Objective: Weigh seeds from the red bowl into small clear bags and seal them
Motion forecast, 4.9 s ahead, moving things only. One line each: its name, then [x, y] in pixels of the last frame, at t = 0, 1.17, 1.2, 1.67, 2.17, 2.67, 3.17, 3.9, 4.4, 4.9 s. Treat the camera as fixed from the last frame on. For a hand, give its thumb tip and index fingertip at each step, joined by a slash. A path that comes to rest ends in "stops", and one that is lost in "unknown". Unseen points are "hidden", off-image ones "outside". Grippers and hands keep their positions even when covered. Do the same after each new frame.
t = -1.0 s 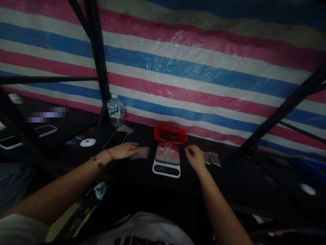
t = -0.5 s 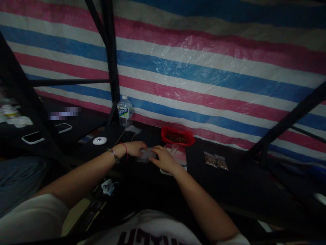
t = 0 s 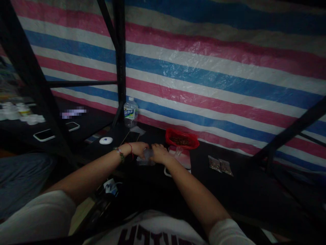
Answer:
stack of empty clear zip bags: [146, 157] [144, 158] [144, 158] [148, 153] [150, 148] stops
small clear seed bag: [214, 163] [214, 163] [214, 163] [214, 163] [213, 160] [205, 147] [182, 156] [182, 167] stops
right hand: [150, 159]/[150, 147] [145, 163]/[143, 158] [145, 163]/[143, 157] [155, 157]/[155, 156] [210, 162]/[216, 160] [206, 152]/[208, 143] [186, 163]/[183, 150] [181, 168]/[181, 173] [188, 167]/[191, 173] [188, 168]/[182, 171]

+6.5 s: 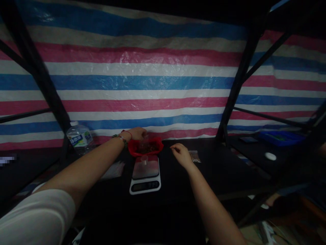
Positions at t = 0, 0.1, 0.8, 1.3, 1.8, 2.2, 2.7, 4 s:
stack of empty clear zip bags: [114, 170] [114, 170] [114, 170] [114, 170] [114, 170] [111, 173] [112, 179] [103, 185]
small clear seed bag: [145, 142] [145, 142] [142, 141] [126, 151] [107, 162] [113, 169] hidden hidden
right hand: [173, 149]/[170, 149] [173, 149]/[170, 149] [173, 150]/[170, 150] [147, 162]/[148, 151] [118, 160]/[117, 163] [121, 169]/[124, 165] [119, 178]/[120, 173] [109, 191]/[113, 167]

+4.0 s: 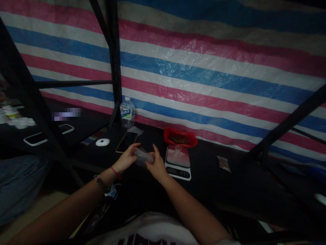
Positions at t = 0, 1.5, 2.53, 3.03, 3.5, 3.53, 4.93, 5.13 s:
stack of empty clear zip bags: [144, 157] [145, 156] [150, 151] stops
small clear seed bag: [224, 163] [224, 163] [224, 163] [224, 163] [224, 163] [224, 163] [181, 159] [182, 160]
left hand: [137, 158]/[141, 145] [140, 152]/[140, 144] [150, 146]/[148, 144] [155, 144]/[154, 139] [171, 140]/[171, 137] [172, 140]/[172, 137] [185, 157]/[180, 160] [186, 158]/[181, 163]
right hand: [147, 163]/[153, 145] [149, 158]/[149, 160] [193, 168]/[185, 164] unknown

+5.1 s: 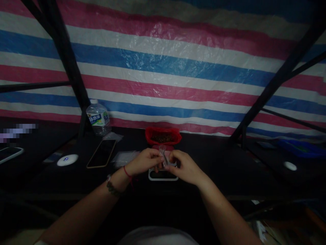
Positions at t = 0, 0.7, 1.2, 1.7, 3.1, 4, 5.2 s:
small clear seed bag: [167, 161] [165, 169] [166, 166] [170, 167] [163, 131] [159, 128] [168, 148]
left hand: [167, 161]/[163, 166] [167, 166]/[164, 172] [163, 165]/[161, 171] [169, 166]/[167, 165] [161, 131]/[159, 129] [154, 126]/[157, 125] [159, 146]/[157, 141]
right hand: [167, 167]/[169, 164] [168, 168]/[169, 175] [172, 163]/[171, 167] [170, 171]/[165, 168] [184, 151]/[183, 152] [184, 152]/[182, 152] [174, 151]/[173, 156]

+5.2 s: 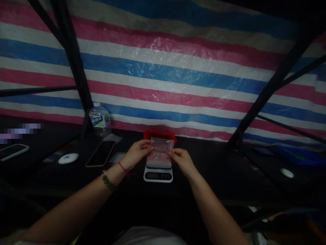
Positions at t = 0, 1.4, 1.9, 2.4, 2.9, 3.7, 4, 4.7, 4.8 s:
stack of empty clear zip bags: [118, 159] [127, 160] [126, 173] [119, 176] [118, 165] [119, 167] [120, 168] [135, 173] [146, 172]
small clear seed bag: [161, 149] [129, 156] hidden hidden hidden hidden hidden hidden hidden
left hand: [155, 148]/[154, 143] [127, 165]/[134, 150] [124, 193]/[134, 165] [115, 177]/[122, 175] [110, 167]/[109, 151] [112, 166]/[112, 154] [110, 170]/[112, 155] [135, 179]/[141, 168] [147, 177]/[151, 172]
right hand: [168, 153]/[168, 157] [135, 155]/[135, 151] [132, 164]/[127, 156] [122, 178]/[118, 175] [121, 172]/[127, 154] [124, 170]/[126, 163] [122, 175]/[124, 165] [141, 171]/[139, 174] [147, 172]/[144, 174]

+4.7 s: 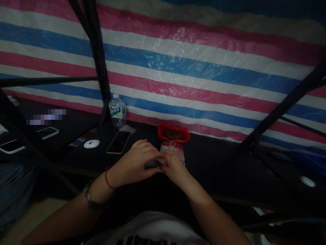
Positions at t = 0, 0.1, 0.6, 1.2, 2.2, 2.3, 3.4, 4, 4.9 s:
stack of empty clear zip bags: [155, 163] [166, 163] [178, 158] [175, 163] [177, 179] [178, 184] stops
left hand: [157, 168]/[162, 159] [168, 167]/[171, 164] [180, 151]/[182, 149] [177, 154]/[178, 152] [180, 163]/[178, 167] [180, 166]/[176, 168] [180, 165]/[163, 170] [180, 163]/[164, 170] [183, 167]/[168, 171]
right hand: [159, 162]/[157, 164] [164, 163]/[162, 164] [186, 160]/[186, 144] [182, 160]/[181, 154] [179, 162]/[185, 172] [179, 166]/[186, 176] [190, 164]/[186, 174] [185, 162]/[190, 172] [181, 163]/[189, 174]

